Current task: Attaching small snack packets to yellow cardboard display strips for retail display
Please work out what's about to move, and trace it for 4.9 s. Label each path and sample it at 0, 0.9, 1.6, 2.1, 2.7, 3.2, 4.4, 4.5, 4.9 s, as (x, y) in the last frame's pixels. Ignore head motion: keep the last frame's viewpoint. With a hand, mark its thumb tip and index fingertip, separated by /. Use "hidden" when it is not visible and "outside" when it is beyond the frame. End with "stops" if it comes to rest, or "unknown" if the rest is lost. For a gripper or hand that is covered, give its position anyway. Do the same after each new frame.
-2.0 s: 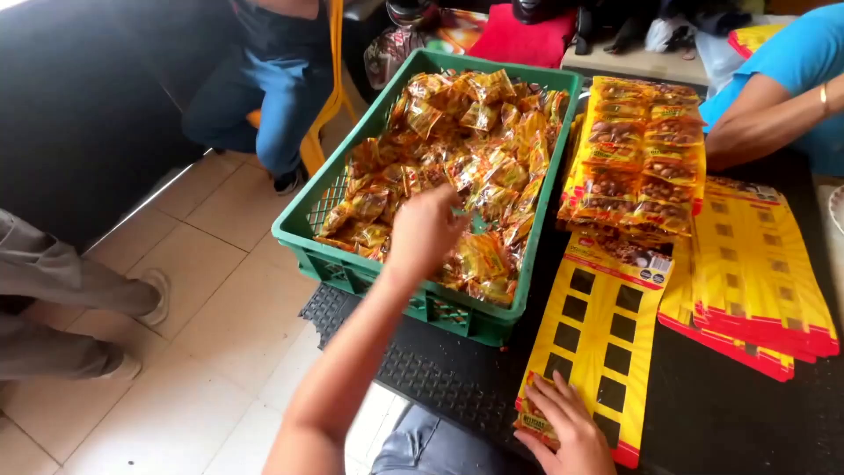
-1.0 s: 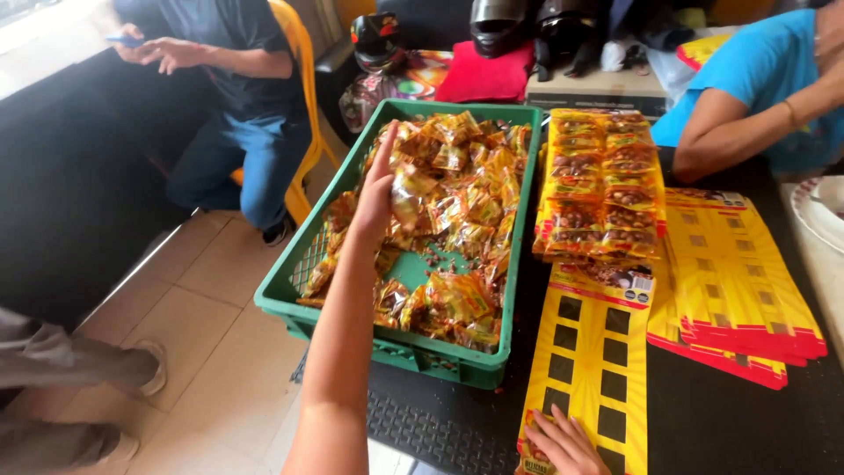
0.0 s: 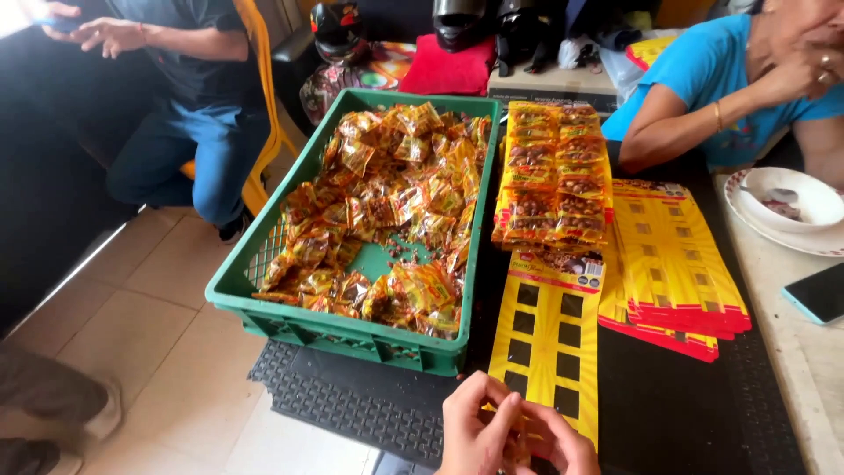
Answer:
small orange snack packet: (517, 442) (526, 404) (510, 391) (517, 399) stops
joined orange snack packets: hidden hidden hidden hidden (527, 301) (389, 208) stops
small orange snack packet: hidden hidden hidden hidden hidden hidden (503, 275) (576, 335) (569, 326)
left hand: (519, 392)/(507, 413) (513, 371)/(517, 370) (479, 332)/(480, 338) (352, 223)/(358, 218) (489, 347)/(476, 305) (345, 233)/(340, 210) (499, 283)/(497, 285) (580, 344)/(563, 338) (556, 325)/(550, 321)
right hand: (507, 444)/(510, 406) (540, 381)/(533, 381) (506, 401)/(512, 380) (549, 394)/(547, 383) (507, 306)/(517, 293) (583, 316)/(586, 311) (563, 339)/(555, 311) (571, 353)/(553, 307) (573, 324)/(571, 310)

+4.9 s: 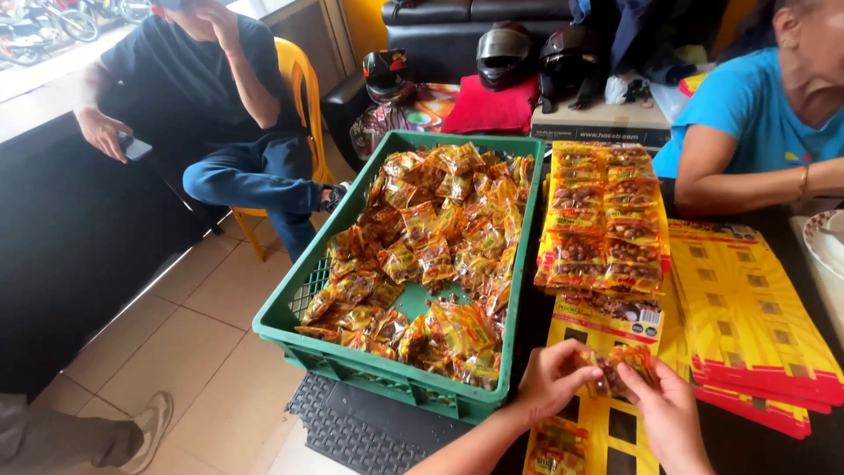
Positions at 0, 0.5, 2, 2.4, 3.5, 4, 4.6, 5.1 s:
small orange snack packet: (617, 371) (610, 364) (571, 409) (581, 419) (580, 421) (581, 420) (560, 403) (555, 398)
left hand: (603, 370)/(595, 364) (596, 365)/(586, 353) (550, 375)/(551, 355) (585, 404)/(580, 376) (585, 422)/(578, 379) (585, 420)/(577, 378) outside (398, 256)/(394, 229)
right hand: (622, 368)/(619, 353) (638, 366)/(629, 363) (579, 383)/(575, 382) (587, 388)/(586, 386) (588, 387)/(585, 387) (588, 386)/(585, 386) (578, 388)/(581, 391) (575, 384)/(579, 381)

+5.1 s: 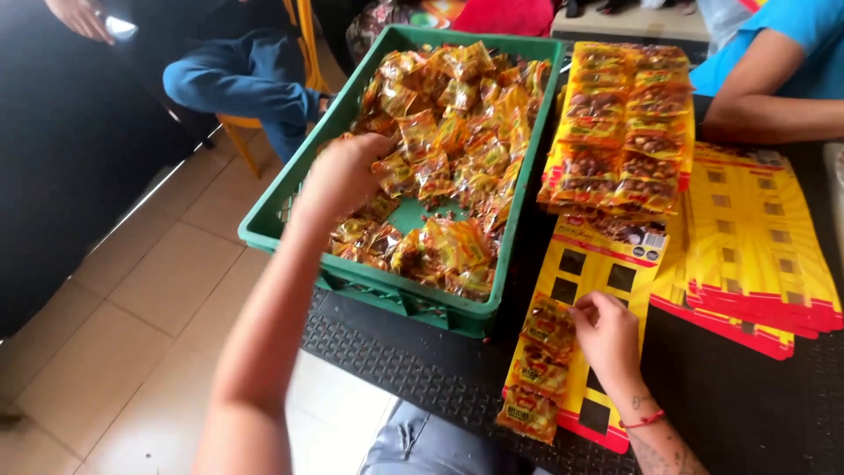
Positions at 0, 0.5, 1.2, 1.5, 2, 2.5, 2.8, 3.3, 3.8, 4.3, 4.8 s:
small orange snack packet: hidden (393, 179) (605, 319) (606, 296) (589, 302) (569, 311) (569, 295) (566, 294) stops
small orange snack packet: hidden hidden hidden hidden hidden hidden hidden (480, 162) (550, 227) (612, 296) (570, 268)
left hand: (395, 174)/(391, 144) (387, 188)/(407, 165) (611, 289)/(600, 285) (604, 326)/(585, 284) (568, 293)/(563, 288) (553, 282)/(551, 259) (569, 309)/(574, 293) (471, 194)/(487, 169) (548, 243)/(546, 245) (597, 303)/(592, 284) (583, 422)/(577, 356)
right hand: (571, 313)/(576, 310) (572, 311)/(576, 311) (612, 290)/(613, 288) (635, 285)/(643, 284) (621, 307)/(634, 308) (579, 296)/(581, 293) (584, 277)/(591, 260) (567, 301)/(578, 277) (620, 291)/(584, 283) (636, 282)/(634, 279) (582, 243)/(587, 249)

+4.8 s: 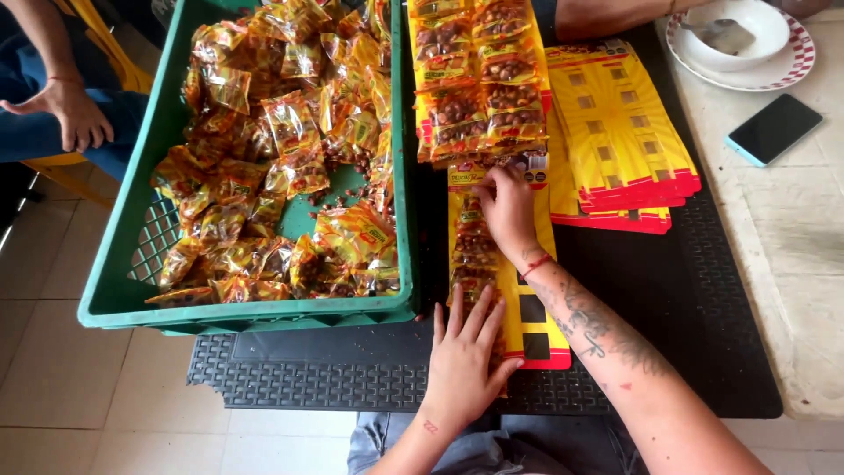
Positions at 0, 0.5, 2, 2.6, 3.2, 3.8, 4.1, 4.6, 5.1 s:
small orange snack packet: hidden hidden (391, 211) (580, 352) (535, 352) (523, 347) (531, 355) (536, 364) (536, 364)
small orange snack packet: hidden hidden hidden hidden hidden hidden (254, 242) (474, 309) (538, 331)
left hand: (525, 358)/(503, 301) (438, 341)/(450, 317) (361, 188)/(370, 181) (443, 308)/(381, 243) (413, 305)/(390, 275) (236, 247)/(244, 243) (254, 244)/(234, 242) (478, 348)/(464, 300) (504, 374)/(499, 374)
right hand: (477, 185)/(484, 190) (488, 274)/(496, 223) (481, 288)/(476, 250) (589, 355)/(590, 359) (531, 321)/(526, 320) (514, 369)/(515, 323) (513, 386)/(523, 321) (509, 344)/(514, 282) (548, 304)/(554, 303)

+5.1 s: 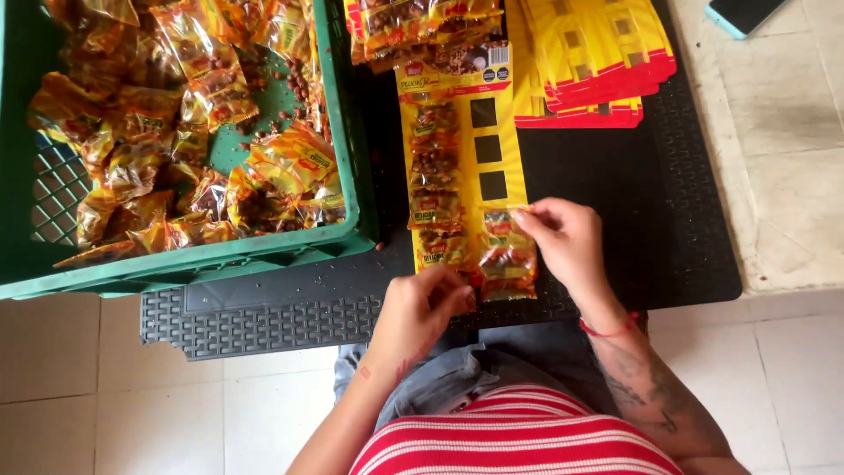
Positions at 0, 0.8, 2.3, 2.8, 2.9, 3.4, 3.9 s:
yellow cardboard display strip: (464, 165) (464, 165) (464, 165) (459, 209) (460, 199) (451, 182) (451, 182)
small orange snack packet: (431, 125) (431, 125) (431, 125) (425, 153) (426, 141) (418, 128) (418, 128)
small orange snack packet: (509, 286) (509, 286) (509, 286) (504, 316) (496, 305) (488, 293) (488, 293)
small orange snack packet: (508, 247) (498, 237) (505, 243) (499, 274) (493, 265) (481, 258) (481, 258)
small orange snack packet: hidden (220, 176) (494, 195) (493, 222) (488, 214) (471, 218) (471, 218)
left hand: (472, 294)/(468, 294) (215, 172)/(213, 171) (465, 168)/(472, 149) (455, 211)/(471, 191) (452, 198)/(469, 179) (441, 271)/(448, 228) (242, 219)/(220, 201)
right hand: (516, 218)/(522, 216) (478, 257)/(480, 205) (496, 155)/(491, 147) (455, 121)/(466, 95) (458, 108)/(466, 88) (528, 133)/(528, 127) (530, 137)/(527, 144)

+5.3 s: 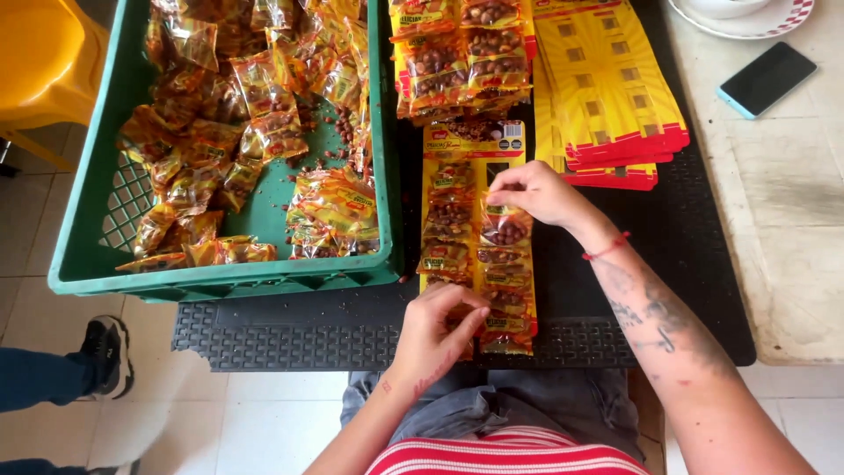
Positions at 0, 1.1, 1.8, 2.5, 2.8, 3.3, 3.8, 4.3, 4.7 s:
yellow cardboard display strip: (477, 224) (477, 224) (477, 224) (477, 224) (477, 224) (477, 224) (497, 284) (499, 296) (510, 306)
small orange snack packet: (447, 294) (447, 294) (447, 294) (447, 294) (447, 294) (447, 294) (467, 353) (472, 364) (470, 371)
small orange snack packet: (444, 259) (444, 259) (444, 259) (444, 259) (444, 259) (444, 259) (469, 317) (475, 329) (476, 329)
small orange snack packet: (448, 219) (448, 219) (448, 219) (448, 219) hidden hidden hidden hidden (482, 289)
small orange snack packet: (451, 178) (451, 178) (451, 178) (451, 178) (451, 178) (459, 194) (468, 212) (477, 232) (486, 241)
small orange snack packet: (506, 335) (506, 335) (506, 335) (506, 335) (506, 335) (506, 335) (533, 395) (536, 407) (530, 396)
small orange snack packet: (506, 301) (506, 301) (506, 301) (506, 301) (506, 301) (506, 301) (530, 354) (537, 365) (538, 349)
small orange snack packet: (505, 267) (505, 267) (505, 267) (505, 267) (505, 267) (505, 267) (525, 308) (532, 318) (543, 307)
small orange snack packet: (505, 222) (486, 219) (500, 201) (500, 201) (500, 201) (500, 201) (525, 269) (533, 282) (550, 276)
small orange snack packet: hidden (253, 245) (437, 227) (491, 239) (499, 219) (482, 171) (514, 227) (525, 240) (552, 243)
left hand: (488, 309)/(484, 312) (235, 246)/(232, 238) (401, 194)/(409, 191) (466, 232)/(482, 228) (493, 202)/(491, 179) (470, 150)/(447, 134) (502, 258)/(482, 212) (499, 278)/(484, 235) (469, 282)/(416, 219)
right hand: (489, 201)/(488, 206) (465, 250)/(475, 191) (456, 253)/(457, 251) (515, 263)/(524, 229) (512, 204)/(512, 205) (487, 178)/(489, 171) (535, 224)/(555, 204) (516, 213)/(520, 212) (569, 249)/(562, 236)

